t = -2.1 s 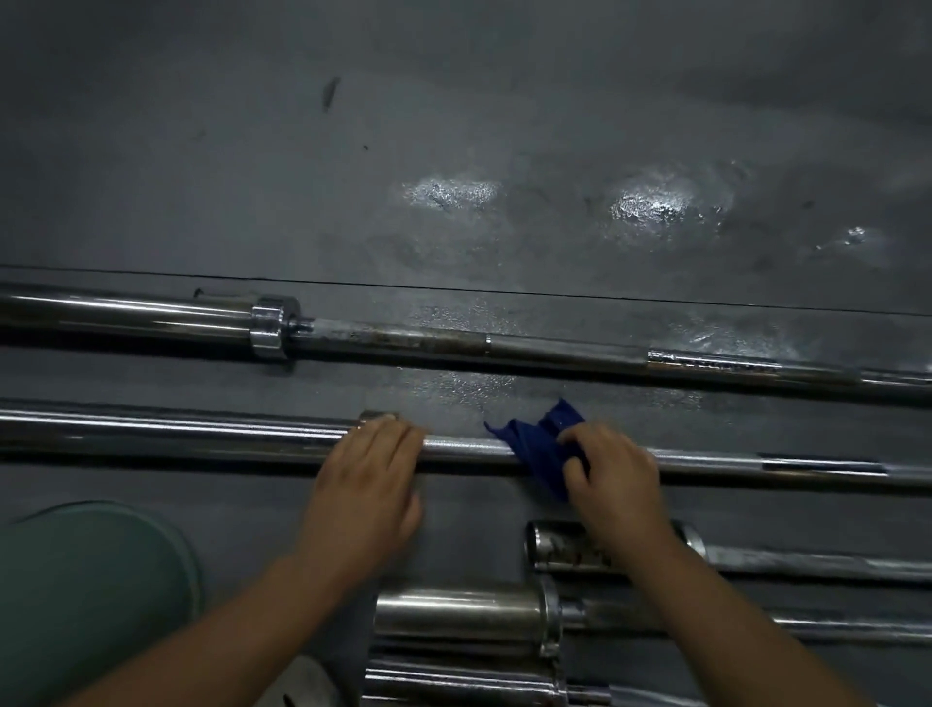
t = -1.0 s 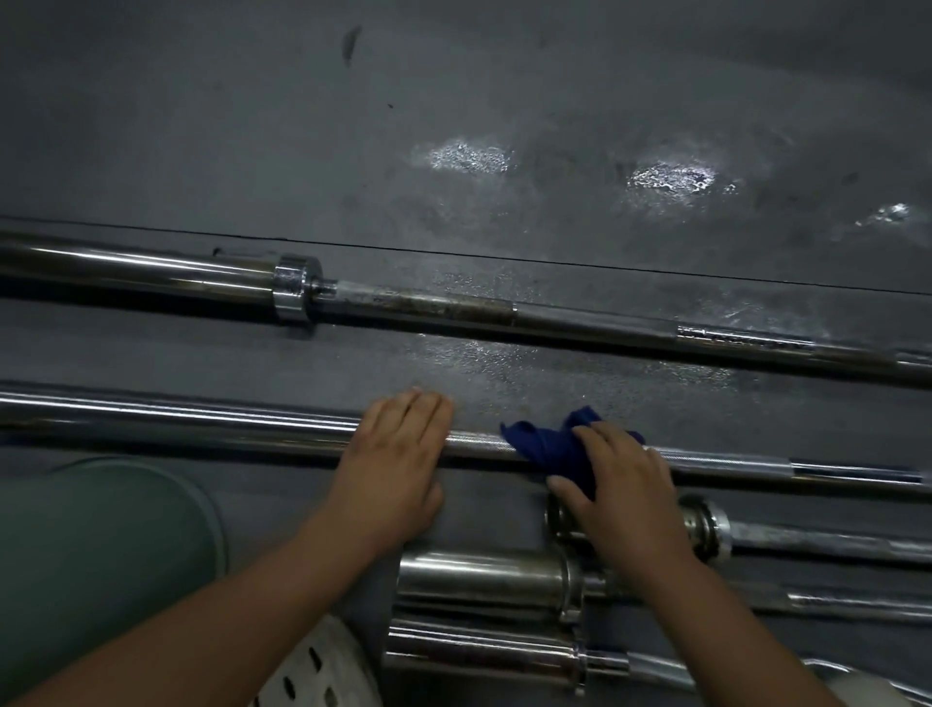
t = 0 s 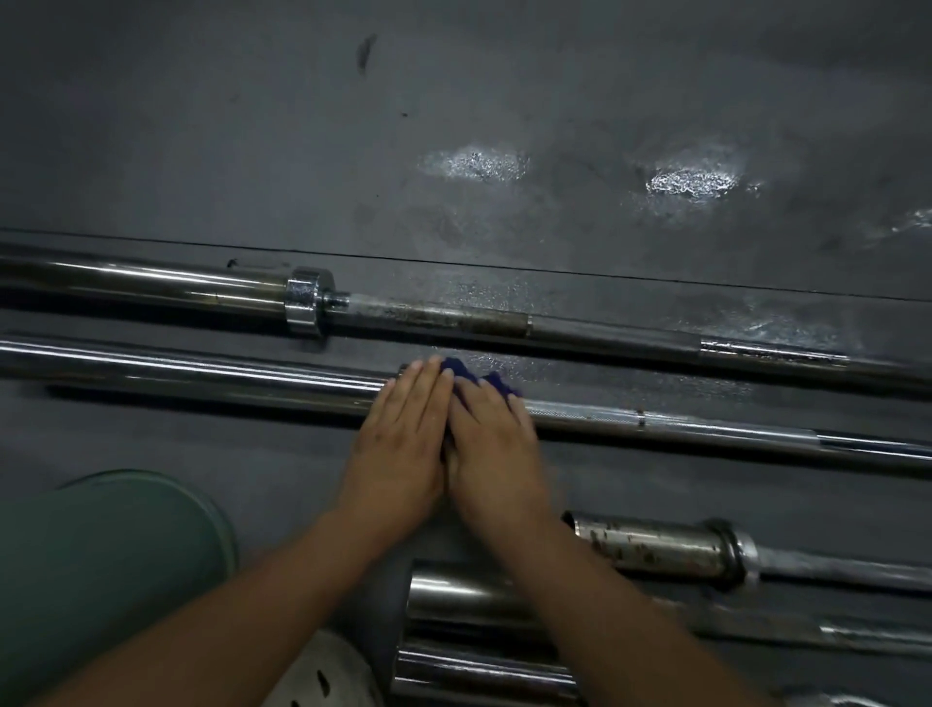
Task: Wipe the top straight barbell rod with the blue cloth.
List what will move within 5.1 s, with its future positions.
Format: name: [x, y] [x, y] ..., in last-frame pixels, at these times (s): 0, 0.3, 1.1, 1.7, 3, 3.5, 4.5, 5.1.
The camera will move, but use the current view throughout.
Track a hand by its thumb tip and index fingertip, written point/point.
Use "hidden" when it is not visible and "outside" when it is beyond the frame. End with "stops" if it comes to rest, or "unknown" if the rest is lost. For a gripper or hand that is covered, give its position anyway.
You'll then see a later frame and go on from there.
blue cloth: [473, 379] [475, 396] [586, 441] [474, 441] [612, 432] [462, 378] [469, 469] [673, 482]
long shiny chrome barbell: [706, 431] [706, 428] [728, 481] [710, 474] [723, 447] [703, 431] [711, 468] [767, 456]
left hand: [434, 450]/[439, 375] [428, 440]/[434, 372] [436, 494]/[435, 426] [437, 502]/[442, 408] [417, 463]/[423, 397] [428, 443]/[429, 364] [432, 511]/[434, 428] [470, 581]/[461, 455]
right hand: [454, 439]/[445, 394] [489, 424]/[483, 389] [589, 483]/[584, 456] [463, 495]/[446, 438] [617, 487]/[622, 424] [447, 449]/[440, 394] [495, 479]/[483, 430] [717, 464]/[708, 417]

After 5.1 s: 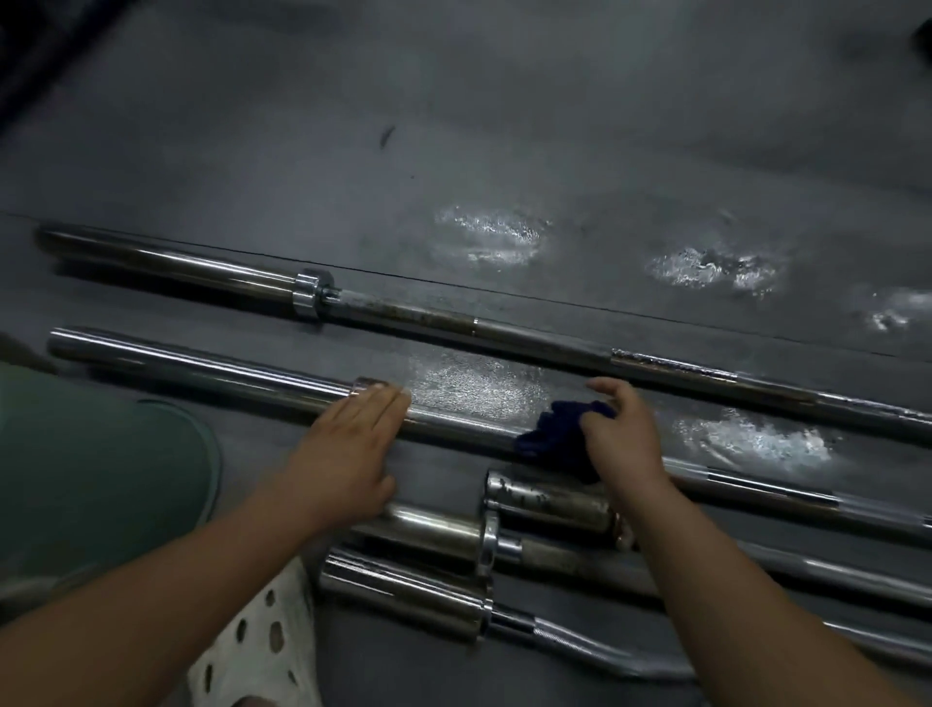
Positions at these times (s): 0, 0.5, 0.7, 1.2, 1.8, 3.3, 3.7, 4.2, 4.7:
blue cloth: [561, 436] [789, 536] outside [721, 496] [636, 437] [765, 462] [588, 429] [635, 442] [625, 397]
long shiny chrome barbell: [699, 478] [878, 515] [878, 515] [878, 515] [877, 507] [865, 509] [875, 508] [866, 510] [860, 465]
left hand: [388, 477]/[400, 397] [524, 536]/[546, 371] [620, 593]/[678, 399] [569, 494]/[577, 407] [567, 479]/[561, 426] [620, 481]/[601, 440] [552, 469]/[540, 429] [585, 481]/[574, 436] [569, 445]/[564, 404]
right hand: [593, 422]/[588, 385] [834, 539]/[807, 507] outside/[907, 592] [734, 486]/[723, 464] [653, 483]/[639, 443] [759, 493]/[747, 475] [602, 462]/[580, 435] [655, 483]/[633, 446] [609, 427]/[592, 407]

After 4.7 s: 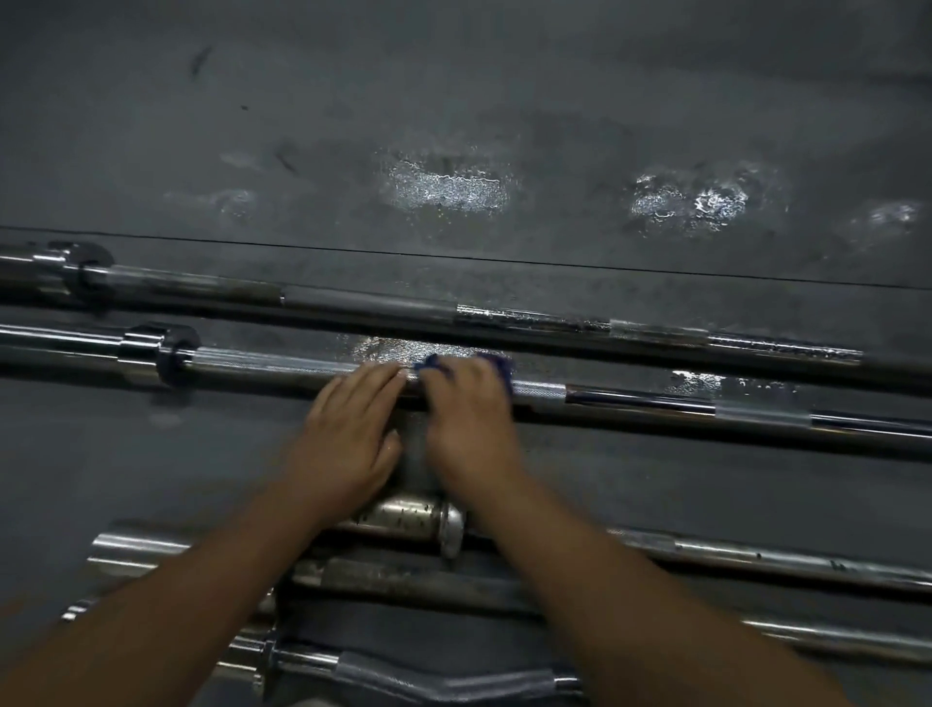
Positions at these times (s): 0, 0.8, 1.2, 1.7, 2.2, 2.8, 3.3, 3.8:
blue cloth: [463, 367] [543, 403] [701, 460] outside hidden [930, 531] [827, 457] [888, 444]
long shiny chrome barbell: [760, 417] [763, 449] [795, 484] [747, 478] [747, 478] [747, 478] [773, 469] [755, 450]
left hand: [391, 435]/[398, 382] [414, 449]/[410, 408] [402, 508]/[395, 453] outside/[891, 671] unknown
right hand: [437, 409]/[429, 383] [552, 461]/[535, 418] [724, 484]/[700, 452] outside unknown

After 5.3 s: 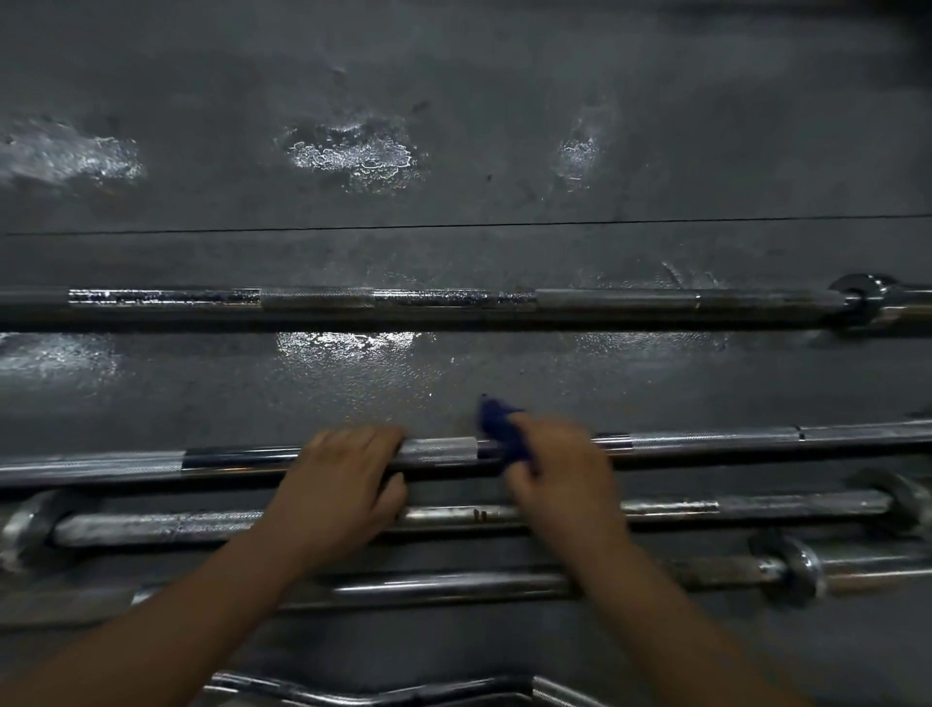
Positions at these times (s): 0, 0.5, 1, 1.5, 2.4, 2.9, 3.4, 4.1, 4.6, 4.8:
blue cloth: [504, 431] [520, 396] [432, 371] [534, 389] hidden outside outside [663, 404] [682, 419] [697, 351]
long shiny chrome barbell: [430, 453] [434, 416] [406, 385] [441, 404] [537, 647] [537, 647] [537, 647] [501, 421] [479, 373] [478, 380]
left hand: [396, 482]/[395, 446] [419, 441]/[404, 381] [394, 438]/[392, 370] [424, 467]/[418, 383] unknown
right hand: [527, 467]/[514, 428] [548, 442]/[535, 395] [447, 422]/[427, 378] [550, 439]/[526, 396] unknown

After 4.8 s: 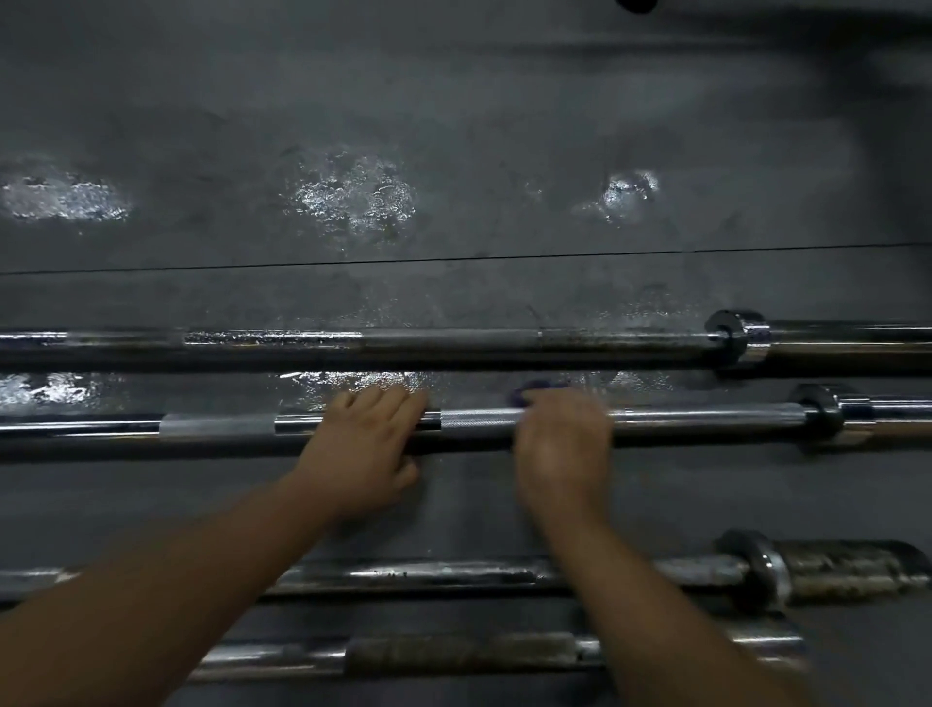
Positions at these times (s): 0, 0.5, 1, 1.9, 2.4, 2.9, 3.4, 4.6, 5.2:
blue cloth: [536, 394] [472, 411] [455, 458] [595, 466] [594, 412] [522, 408] [679, 463] [728, 458] [686, 482]
long shiny chrome barbell: [269, 427] [267, 434] [259, 494] [259, 489] [270, 411] [271, 446] [286, 497] [414, 466] [414, 505]
left hand: [407, 468]/[413, 410] [424, 453]/[412, 427] [422, 489]/[410, 478] [437, 528]/[424, 455] [423, 471]/[405, 394] [477, 484]/[465, 420] [486, 541]/[480, 451] [607, 470]/[565, 416] [574, 509]/[561, 462]
right hand: [542, 416]/[536, 409] [490, 452]/[480, 407] [453, 497]/[437, 475] [586, 477]/[577, 447] [583, 401]/[575, 387] [504, 435]/[528, 426] [708, 465]/[688, 434] [776, 449]/[767, 430] [728, 469]/[712, 454]

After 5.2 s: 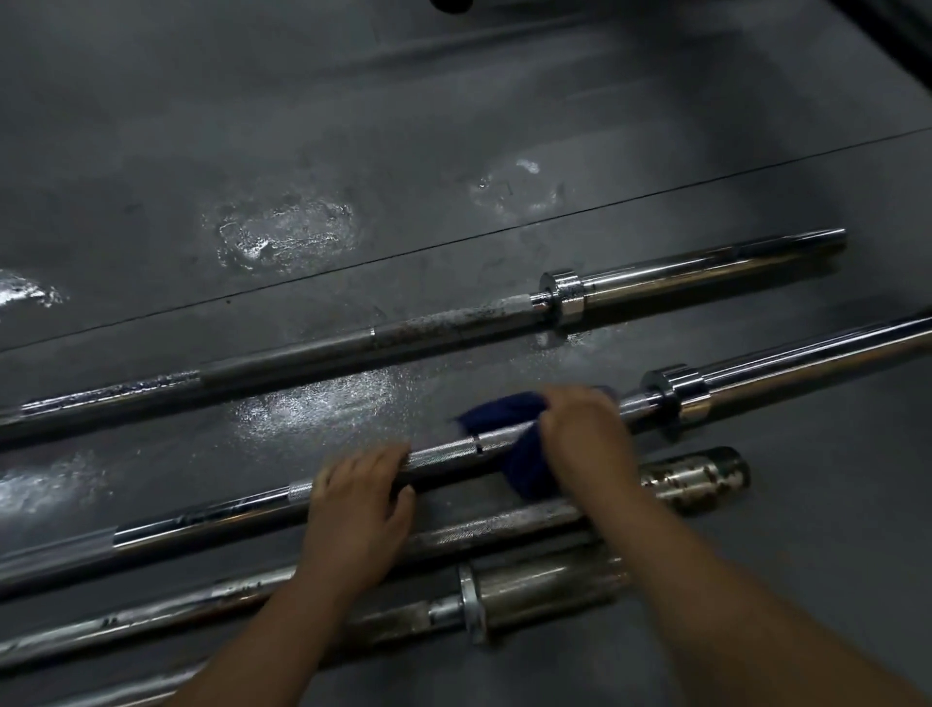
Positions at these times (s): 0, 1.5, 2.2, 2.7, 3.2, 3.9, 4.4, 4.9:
blue cloth: [524, 437] [456, 395] [517, 512] hidden hidden [518, 276] [527, 215] [501, 297]
long shiny chrome barbell: [211, 516] [197, 486] [334, 476] stops
left hand: [409, 486]/[409, 446] [414, 491]/[397, 420] [461, 613]/[374, 430] unknown
right hand: [555, 417]/[545, 407] [478, 423]/[461, 389] [528, 493]/[536, 440] unknown

